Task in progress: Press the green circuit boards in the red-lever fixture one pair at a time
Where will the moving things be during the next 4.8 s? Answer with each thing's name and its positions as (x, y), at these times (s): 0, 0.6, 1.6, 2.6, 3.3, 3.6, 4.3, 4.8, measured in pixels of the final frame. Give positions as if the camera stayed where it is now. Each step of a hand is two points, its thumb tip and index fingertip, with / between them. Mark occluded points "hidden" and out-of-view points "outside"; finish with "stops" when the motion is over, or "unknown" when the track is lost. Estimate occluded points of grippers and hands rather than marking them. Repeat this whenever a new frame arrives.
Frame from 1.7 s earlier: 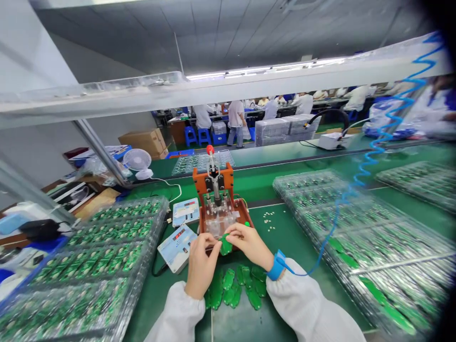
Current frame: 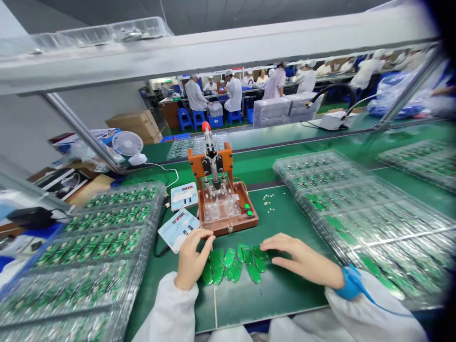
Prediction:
red-handled fixture lever: (206, 126) (206, 126) (206, 126) (206, 126) (205, 149) (211, 169) (214, 173) (215, 174)
green oval circuit board: (208, 272) (207, 271) (208, 223) (214, 211) stops
green oval circuit board: (260, 253) (261, 253) (228, 210) (221, 210) (221, 210) (221, 210) (221, 210) hidden
left hand: (211, 237)/(213, 238) (207, 285)/(205, 276) (209, 229)/(209, 224) (235, 247)/(235, 234) (252, 260)/(251, 240) (252, 259)/(252, 242) (224, 237)/(222, 241) (192, 223)/(189, 199)
right hand: (273, 259)/(262, 250) (266, 262)/(254, 249) (228, 215)/(226, 209) (241, 143)/(237, 137) (207, 146)/(189, 128) (218, 187)/(200, 180) (219, 196)/(207, 179) (217, 196)/(206, 179)

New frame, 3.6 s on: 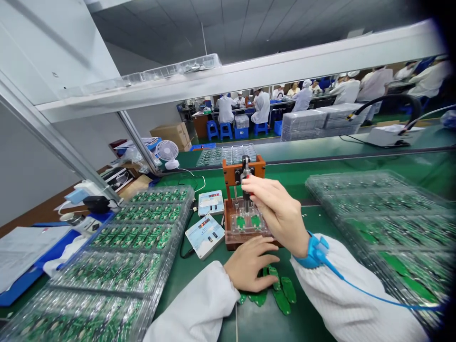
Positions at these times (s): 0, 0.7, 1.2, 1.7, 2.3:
left hand: (280, 283)/(280, 264) (251, 251)/(249, 256) (216, 231)/(214, 206) (215, 240)/(215, 209) (208, 244)/(210, 209)
right hand: (254, 198)/(239, 189) (252, 207)/(244, 189) stops

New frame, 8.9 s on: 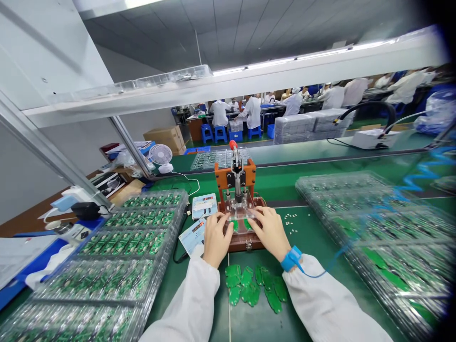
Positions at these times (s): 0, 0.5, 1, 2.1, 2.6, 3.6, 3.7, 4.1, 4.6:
green oval circuit board: (234, 225) (238, 233) (326, 194) (328, 205) stops
green oval circuit board: (248, 224) (245, 230) (329, 192) (322, 200) stops
green oval circuit board: (232, 272) (232, 272) (232, 272) (232, 272) (233, 274) (232, 271) (233, 269) (232, 227) (235, 225)
green oval circuit board: (280, 289) (280, 289) (280, 289) (280, 289) (280, 288) (250, 223) stops
left hand: (229, 223)/(231, 216) (232, 227)/(229, 227) (236, 232)/(234, 224) (237, 234)/(237, 238) (228, 265)/(238, 267) (231, 280)/(238, 269) (232, 279)/(237, 268) (233, 234)/(233, 228) (235, 229)/(235, 226)
right hand: (250, 218)/(248, 215) (246, 224)/(243, 223) (316, 188)/(317, 186) (333, 169)/(330, 186) (281, 295)/(277, 281) (249, 228)/(248, 222) (249, 229)/(248, 223) stops

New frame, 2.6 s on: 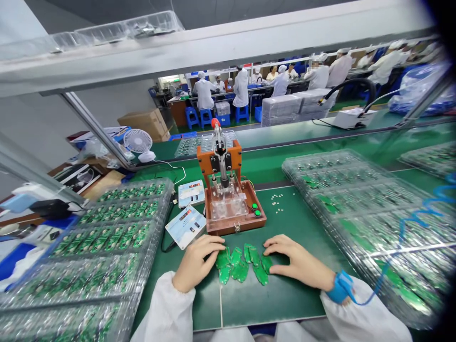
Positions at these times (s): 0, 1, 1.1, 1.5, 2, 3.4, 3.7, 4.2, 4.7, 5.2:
red-handled fixture lever: (215, 123) (215, 123) (215, 123) (215, 123) (215, 123) (224, 163) (224, 171) stops
green oval circuit board: (222, 256) (222, 253) (223, 252) (219, 212) stops
green oval circuit board: (267, 263) (237, 207) (237, 207) (237, 206) (236, 208) (229, 207) (229, 207) (229, 207) hidden hidden
left hand: (217, 249)/(226, 251) (221, 262)/(227, 251) (221, 261)/(226, 251) (220, 219)/(220, 214) (222, 214)/(223, 212) (254, 251)/(256, 243) (254, 251)/(256, 243) (253, 243)/(252, 245) (202, 207)/(202, 203) (197, 228)/(195, 198)
right hand: (267, 270)/(264, 258) (237, 212)/(235, 206) (237, 213)/(236, 207) (237, 213)/(235, 209) (238, 214)/(234, 210) (224, 173)/(209, 156) (229, 189)/(214, 180) (228, 190)/(217, 175) stops

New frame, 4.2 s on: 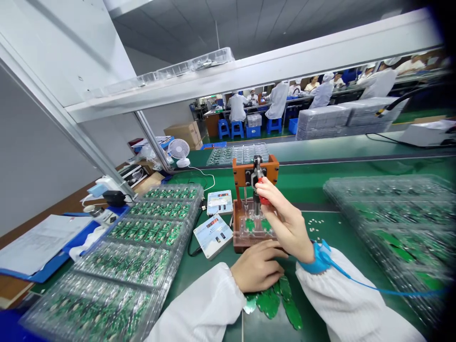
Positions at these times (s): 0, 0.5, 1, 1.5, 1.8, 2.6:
left hand: (285, 271)/(284, 273) (230, 218)/(230, 214) (222, 237)/(223, 206) (221, 239)/(222, 206) (218, 242)/(219, 208) (217, 243)/(220, 208)

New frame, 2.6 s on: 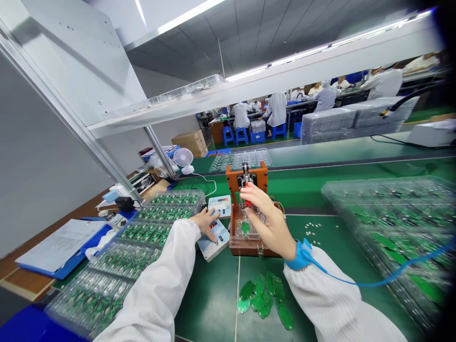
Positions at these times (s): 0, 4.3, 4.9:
right hand: (249, 210)/(238, 195) (251, 208)/(252, 204) (252, 205)/(238, 196)

